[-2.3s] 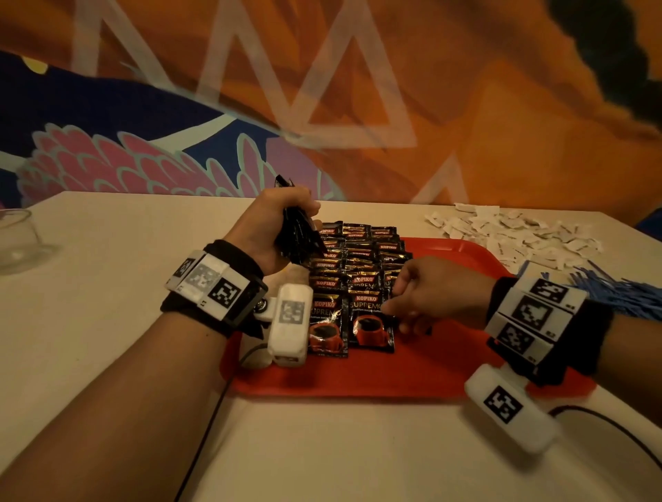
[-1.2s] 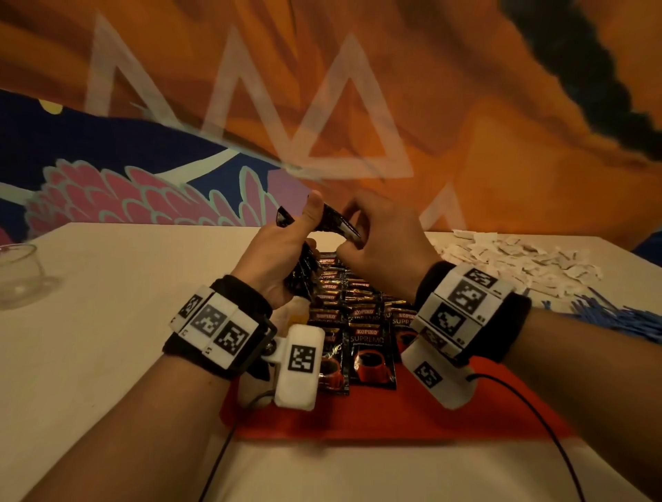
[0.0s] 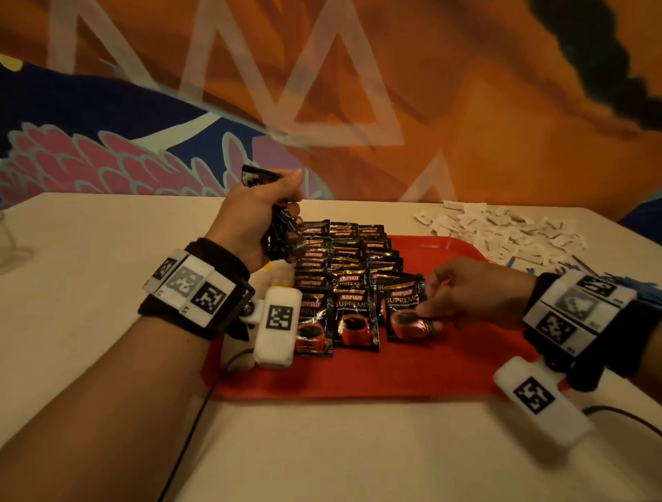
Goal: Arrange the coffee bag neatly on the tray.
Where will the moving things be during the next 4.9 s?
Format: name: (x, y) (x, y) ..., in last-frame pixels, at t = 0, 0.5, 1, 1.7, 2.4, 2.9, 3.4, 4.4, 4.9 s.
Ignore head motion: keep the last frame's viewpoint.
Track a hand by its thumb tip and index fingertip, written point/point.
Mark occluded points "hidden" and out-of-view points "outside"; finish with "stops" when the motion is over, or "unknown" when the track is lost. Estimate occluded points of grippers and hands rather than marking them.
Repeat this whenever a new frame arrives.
stack of black coffee sachets: (275, 214) (275, 216) (291, 216) (294, 197) (286, 201) (265, 195) (299, 190) (262, 196) (262, 198)
black coffee sachet: (403, 306) (397, 321) (394, 325) stops
black coffee sachet: hidden hidden hidden (281, 169) (300, 175) (339, 184) (340, 184) (289, 207) (317, 231)
left hand: (302, 172)/(301, 179) (305, 177)/(302, 180) (302, 185)/(309, 173) (308, 157)/(304, 144) (320, 181)/(318, 184) (274, 168)/(278, 168) (325, 185)/(327, 173) (273, 164)/(278, 164) (288, 166)/(291, 178)
right hand: (420, 315)/(426, 306) (410, 315)/(415, 297) (371, 247)/(385, 248) (302, 206)/(278, 188) (309, 206)/(330, 199) (349, 186)/(355, 169) (348, 148)/(332, 169) (327, 255)/(332, 263) (325, 222)/(324, 225)

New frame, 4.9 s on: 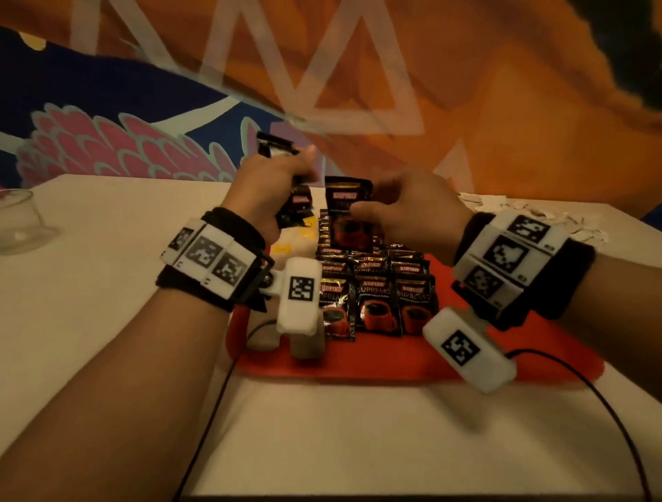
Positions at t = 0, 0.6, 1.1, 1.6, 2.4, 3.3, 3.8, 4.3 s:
stack of black coffee sachets: (288, 181) (268, 327) (268, 373) (261, 372) (288, 174) (334, 163) (330, 174) (320, 163)
black coffee sachet: (349, 213) (357, 304) (343, 315) (331, 322) (332, 331) stops
black coffee sachet: hidden hidden hidden hidden hidden (362, 148) (390, 135) (362, 166)
left hand: (316, 150)/(317, 162) (255, 326)/(327, 323) (253, 363)/(322, 347) (245, 365)/(312, 351) (320, 147)/(322, 154) (366, 146)/(370, 146) (342, 126)/(359, 153) (356, 151)/(354, 147)
right hand: (351, 206)/(350, 210) (363, 291)/(362, 269) (354, 300)/(348, 275) (343, 299)/(339, 290) (331, 163)/(333, 181) (360, 160)/(375, 140) (388, 144)/(394, 132) (362, 172)/(364, 154)

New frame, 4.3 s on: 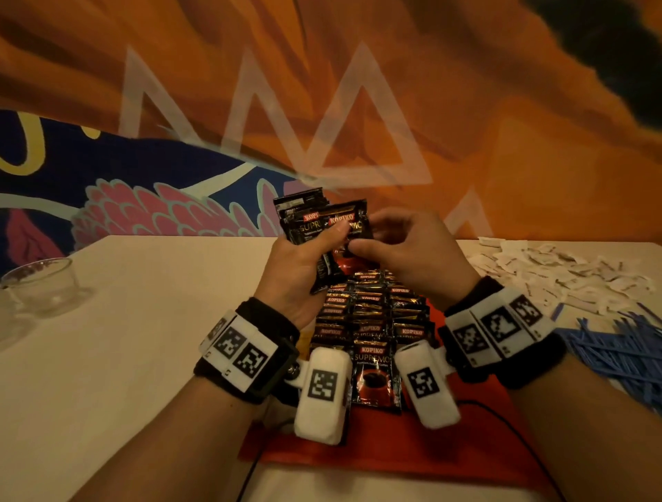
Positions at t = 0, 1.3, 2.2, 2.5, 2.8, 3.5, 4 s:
stack of black coffee sachets: (310, 233) (280, 242) (324, 255) (311, 240) (329, 231) (323, 237) (307, 242)
black coffee sachet: (346, 238) (374, 398) (374, 410) stops
black coffee sachet: hidden hidden (345, 262) (372, 242) (355, 227) (362, 270) (432, 397)
left hand: (342, 223)/(346, 215) (298, 223)/(301, 226) (356, 234)/(360, 248) (346, 219)/(343, 245) (370, 232)/(364, 233) (352, 235)/(351, 233) (330, 227)/(333, 229)
right hand: (350, 241)/(352, 224) (389, 400)/(397, 365) (338, 271)/(358, 254) (372, 250)/(384, 243) (353, 261)/(349, 251) (378, 267)/(380, 265) (455, 397)/(457, 393)

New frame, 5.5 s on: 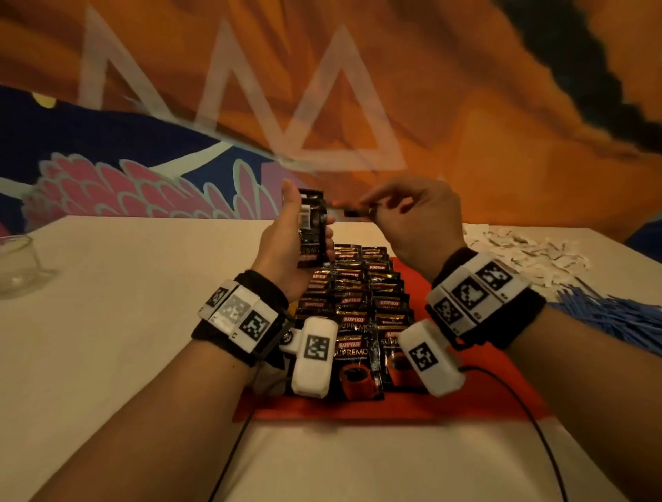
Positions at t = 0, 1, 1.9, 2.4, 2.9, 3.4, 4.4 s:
stack of black coffee sachets: (311, 227) (304, 200) (241, 213) (267, 212) (296, 215) (290, 210) (262, 219)
black coffee sachet: (352, 212) (340, 240) (297, 378) (294, 388) stops
black coffee sachet: hidden hidden hidden hidden (330, 213) (331, 226) (355, 365)
left hand: (298, 182)/(331, 216) (337, 207)/(335, 202) (259, 197)/(263, 203) (276, 211)/(289, 205) (335, 207)/(336, 214) (327, 213)/(327, 213) (280, 205)/(286, 206)
right hand: (365, 207)/(362, 200) (348, 242)/(352, 241) (320, 374)/(329, 336) (328, 292)/(343, 283) (329, 227)/(333, 215) (368, 225)/(353, 214) (369, 369)/(377, 367)

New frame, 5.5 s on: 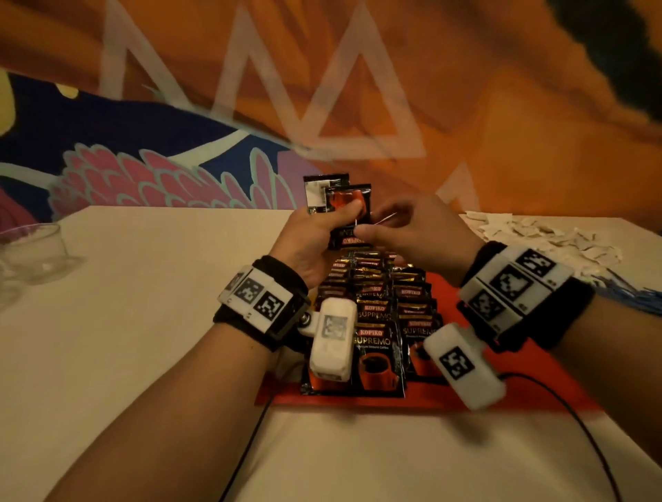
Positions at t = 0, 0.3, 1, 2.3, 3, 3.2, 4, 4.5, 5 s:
stack of black coffee sachets: (324, 202) (325, 210) (342, 202) (333, 213) (329, 217) (335, 219) hidden hidden hidden
black coffee sachet: (351, 215) (366, 203) (388, 199) (407, 275) (425, 362) stops
black coffee sachet: hidden hidden hidden hidden hidden hidden (364, 240) (372, 351) (365, 358)
left hand: (361, 207)/(364, 203) (329, 172)/(355, 202) (371, 218)/(374, 204) (344, 186)/(350, 200) (334, 194)/(342, 205) (340, 198)/(345, 206) (362, 199)/(362, 199) (303, 225)/(302, 230) (331, 313)/(329, 306)
right hand: (353, 229)/(364, 224) (370, 209)/(375, 202) (394, 188)/(399, 184) (419, 273)/(426, 276) (432, 354)/(445, 341) (422, 314)/(445, 310) (361, 254)/(370, 252) (384, 356)/(394, 345) (412, 339)/(421, 332)

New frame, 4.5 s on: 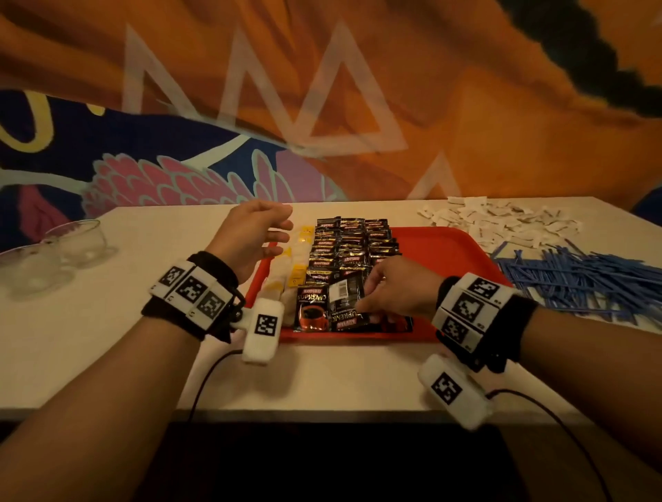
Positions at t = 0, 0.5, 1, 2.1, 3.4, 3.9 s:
black coffee sachet: (348, 302) (342, 307) (341, 306) (336, 292) (348, 309) (348, 308)
left hand: (290, 206)/(290, 210) (315, 273)/(314, 269) (339, 315)/(342, 268) (326, 275)/(334, 269) (304, 308)/(317, 297) (316, 317)/(356, 308)
right hand: (356, 305)/(364, 296) (378, 291)/(384, 285) (368, 296)/(373, 280) (362, 270)/(370, 276) (386, 287)/(405, 286) (386, 315)/(414, 316)

